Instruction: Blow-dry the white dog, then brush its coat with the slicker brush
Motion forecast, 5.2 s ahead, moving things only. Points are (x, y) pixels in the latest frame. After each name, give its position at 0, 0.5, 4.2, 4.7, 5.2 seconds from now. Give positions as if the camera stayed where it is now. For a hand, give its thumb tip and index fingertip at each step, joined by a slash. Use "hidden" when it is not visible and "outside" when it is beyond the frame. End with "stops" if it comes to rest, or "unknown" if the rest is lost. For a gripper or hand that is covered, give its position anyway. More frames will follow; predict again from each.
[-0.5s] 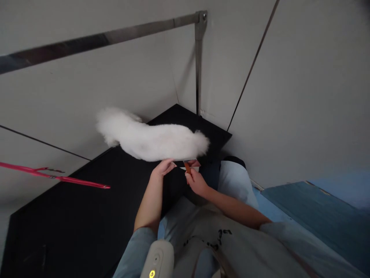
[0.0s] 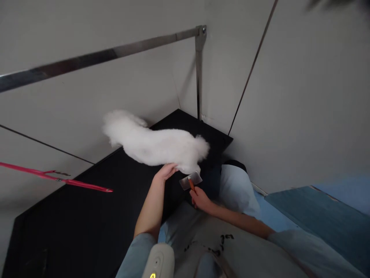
slicker brush with wooden handle: (191, 183) (184, 169) (184, 190) (191, 184) (188, 193)
right hand: (188, 184)/(189, 189) (189, 180)/(189, 181) (180, 194)/(185, 195) (182, 196)/(187, 199) (186, 204)/(190, 206)

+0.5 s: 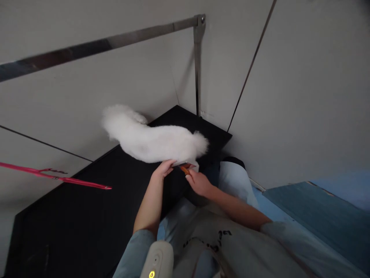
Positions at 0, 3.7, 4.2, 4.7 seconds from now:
slicker brush with wooden handle: (184, 168) (184, 190) (191, 184) (188, 193)
right hand: (189, 179)/(189, 180) (180, 194)/(185, 195) (183, 195)/(187, 199) (186, 203)/(190, 206)

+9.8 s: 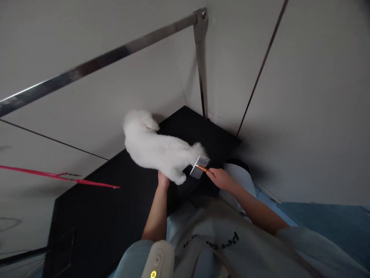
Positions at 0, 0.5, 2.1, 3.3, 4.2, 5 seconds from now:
slicker brush with wooden handle: (200, 168) (201, 169) (173, 182) (187, 167) (182, 157) (196, 175)
white fluffy dog: (159, 150) (155, 148) (148, 156) (150, 153) (148, 155) (153, 155)
left hand: (170, 161)/(170, 159) (186, 160)/(187, 159) (138, 147)/(150, 156) (157, 154)/(168, 160) (146, 158)/(160, 164) (140, 163)/(135, 170)
right hand: (203, 169)/(204, 176) (208, 174)/(210, 180) (186, 188)/(187, 191) (198, 169)/(200, 175) (193, 158)/(199, 166) (197, 173)/(200, 179)

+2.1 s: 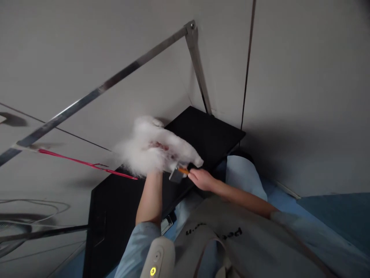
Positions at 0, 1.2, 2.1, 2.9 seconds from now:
slicker brush with wooden handle: (180, 171) (191, 157) (186, 148) (201, 165)
left hand: (150, 139)/(159, 147) (164, 145)/(174, 151) (157, 149)/(168, 154) (152, 153)/(148, 158)
right hand: (191, 175)/(193, 179) (201, 158)/(204, 164) (196, 148)/(201, 155) (201, 162)/(204, 169)

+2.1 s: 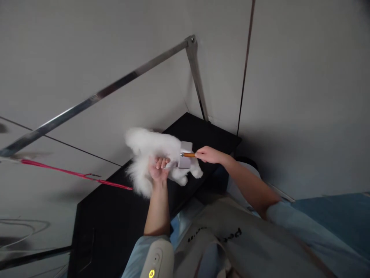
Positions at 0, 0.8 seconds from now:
slicker brush with wooden handle: (186, 155) (200, 173)
left hand: (156, 157)/(168, 162) (151, 161)/(147, 167)
right hand: (196, 156)/(201, 162) (201, 170)/(204, 176)

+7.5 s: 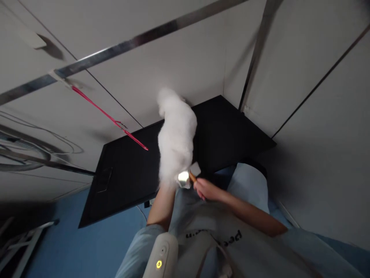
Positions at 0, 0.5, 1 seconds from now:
slicker brush with wooden handle: (190, 176) (183, 181) (185, 144)
right hand: (191, 183)/(196, 188) (185, 177)/(188, 183) (185, 163)/(186, 169)

